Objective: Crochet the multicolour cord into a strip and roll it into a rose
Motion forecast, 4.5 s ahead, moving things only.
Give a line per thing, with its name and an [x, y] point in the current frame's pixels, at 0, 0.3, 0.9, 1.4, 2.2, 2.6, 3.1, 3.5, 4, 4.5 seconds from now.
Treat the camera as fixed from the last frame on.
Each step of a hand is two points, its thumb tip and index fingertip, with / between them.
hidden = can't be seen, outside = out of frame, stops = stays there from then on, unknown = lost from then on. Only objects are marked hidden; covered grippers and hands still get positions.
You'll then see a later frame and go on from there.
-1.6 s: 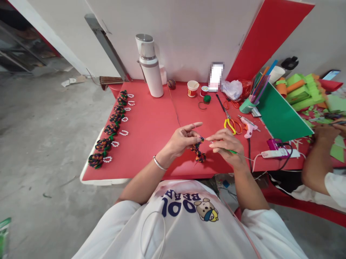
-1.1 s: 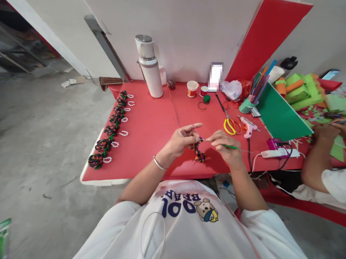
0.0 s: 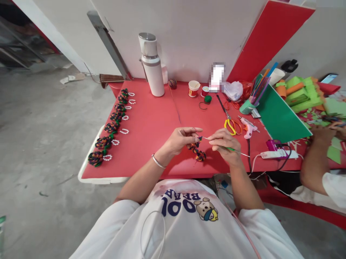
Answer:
green-handled crochet hook: [228, 149] [230, 143] [224, 149] [222, 146] [224, 148] [225, 151] [223, 145] [217, 150] [216, 155] [226, 153]
left hand: [201, 141]/[203, 131] [202, 142]/[204, 133] [206, 139]/[199, 119] [209, 141]/[201, 119] [204, 136]/[196, 117] [203, 138]/[200, 121] [205, 135]/[204, 118] [207, 136]/[200, 119] [208, 139]/[204, 123] [202, 139]/[202, 124]
right hand: [211, 149]/[209, 144] [215, 148]/[211, 144] [211, 143]/[207, 141] [213, 143]/[209, 140] [206, 144]/[203, 140] [206, 147]/[204, 143] [212, 139]/[209, 137] [207, 142]/[206, 139] [205, 145]/[204, 141] [208, 149]/[206, 145]

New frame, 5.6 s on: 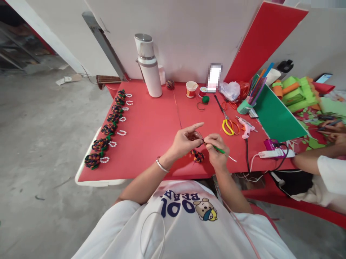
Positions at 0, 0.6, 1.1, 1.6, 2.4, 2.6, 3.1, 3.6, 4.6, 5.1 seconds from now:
green-handled crochet hook: [217, 149] [224, 149] [228, 148] [214, 151] [222, 148] [213, 158] [227, 141] [214, 151] [228, 149] [227, 151]
left hand: [204, 142]/[203, 123] [200, 142]/[202, 129] [196, 143]/[202, 132] [204, 143]/[203, 126] [200, 140]/[198, 125] [203, 141]/[203, 128] [201, 143]/[204, 132] [204, 140]/[202, 126] [200, 143]/[202, 133] [198, 143]/[203, 132]
right hand: [207, 144]/[204, 141] [207, 148]/[205, 143] [212, 150]/[209, 146] [201, 146]/[199, 142] [206, 146]/[203, 142] [202, 148]/[201, 144] [215, 143]/[209, 144] [203, 143]/[200, 140] [211, 151]/[207, 147] [209, 151]/[207, 148]

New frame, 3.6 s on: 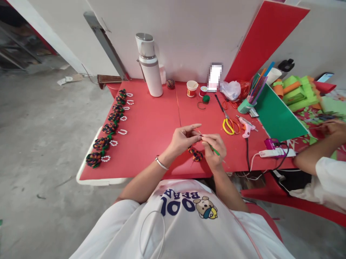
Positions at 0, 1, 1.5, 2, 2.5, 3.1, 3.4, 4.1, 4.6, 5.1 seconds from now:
green-handled crochet hook: [214, 150] [229, 148] [228, 150] [226, 148] [227, 144] [226, 146] [225, 146] [218, 149] [210, 147] [217, 148]
left hand: [205, 138]/[203, 126] [201, 142]/[203, 132] [198, 141]/[203, 131] [199, 141]/[204, 131] [199, 141]/[204, 131] [199, 140]/[203, 130] [201, 140]/[203, 129] [202, 139]/[200, 120] [201, 136]/[193, 117] [201, 137]/[198, 121]
right hand: [203, 142]/[201, 139] [212, 150]/[208, 146] [209, 150]/[207, 147] [211, 148]/[209, 145] [215, 145]/[209, 143] [214, 145]/[210, 144] [213, 144]/[209, 143] [208, 143]/[205, 141] [201, 140]/[199, 136] [203, 146]/[201, 141]

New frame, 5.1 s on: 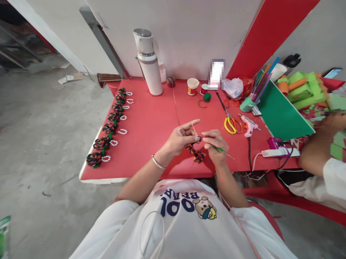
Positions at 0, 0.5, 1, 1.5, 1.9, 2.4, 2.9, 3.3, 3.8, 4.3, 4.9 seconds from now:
green-handled crochet hook: [218, 149] [225, 151] [229, 154] [231, 152] [228, 156] [224, 160] [226, 159] [227, 160] [228, 146] [228, 146] [218, 150]
left hand: [201, 138]/[199, 120] [201, 139]/[202, 123] [200, 142]/[204, 127] [204, 139]/[204, 124] [204, 140]/[204, 125] [201, 139]/[203, 126] [202, 139]/[203, 126] [203, 140]/[204, 126] [204, 140]/[203, 125] [203, 139]/[203, 125] [206, 140]/[203, 123]
right hand: [204, 146]/[201, 141] [207, 148]/[206, 143] [209, 152]/[207, 148] [212, 149]/[210, 145] [209, 150]/[207, 147] [208, 151]/[204, 148] [209, 151]/[204, 149] [210, 153]/[206, 150] [217, 141]/[213, 139] [216, 140]/[214, 139] [205, 142]/[203, 138]

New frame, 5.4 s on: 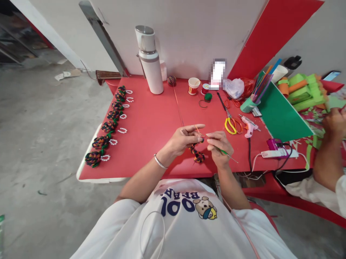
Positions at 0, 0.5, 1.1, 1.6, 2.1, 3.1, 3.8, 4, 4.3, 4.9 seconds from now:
green-handled crochet hook: [222, 151] [230, 151] [218, 149] [228, 139] [222, 148] [224, 146] [230, 154] [233, 154] [237, 154] [223, 151]
left hand: [204, 140]/[204, 127] [200, 144]/[205, 132] [207, 140]/[205, 122] [204, 142]/[205, 129] [202, 137]/[200, 124] [208, 139]/[209, 128] [209, 141]/[209, 130] [208, 142]/[209, 131] [205, 144]/[210, 135] [211, 143]/[211, 128]
right hand: [207, 147]/[205, 143] [213, 152]/[211, 147] [207, 143]/[205, 138] [217, 140]/[212, 140] [207, 144]/[203, 141] [215, 141]/[211, 139] [213, 151]/[212, 145] [215, 154]/[214, 148] [216, 155]/[215, 149] [212, 146]/[209, 142]

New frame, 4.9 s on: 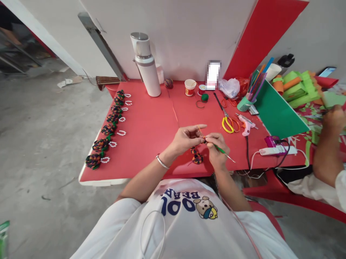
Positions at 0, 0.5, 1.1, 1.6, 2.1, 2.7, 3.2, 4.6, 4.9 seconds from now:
green-handled crochet hook: [218, 148] [223, 151] [223, 143] [221, 146] [225, 138] [216, 154] [225, 137] [223, 147] [228, 144]
left hand: [206, 141]/[207, 127] [200, 141]/[203, 131] [202, 143]/[205, 131] [205, 142]/[206, 129] [198, 141]/[201, 129] [201, 139]/[202, 130] [200, 140]/[202, 133] [199, 142]/[201, 127] [198, 144]/[203, 132]
right hand: [207, 144]/[205, 140] [206, 150]/[204, 145] [213, 147]/[209, 143] [211, 143]/[208, 139] [212, 143]/[207, 141] [201, 146]/[200, 141] [213, 141]/[208, 141] [208, 149]/[206, 143] [213, 149]/[209, 144]

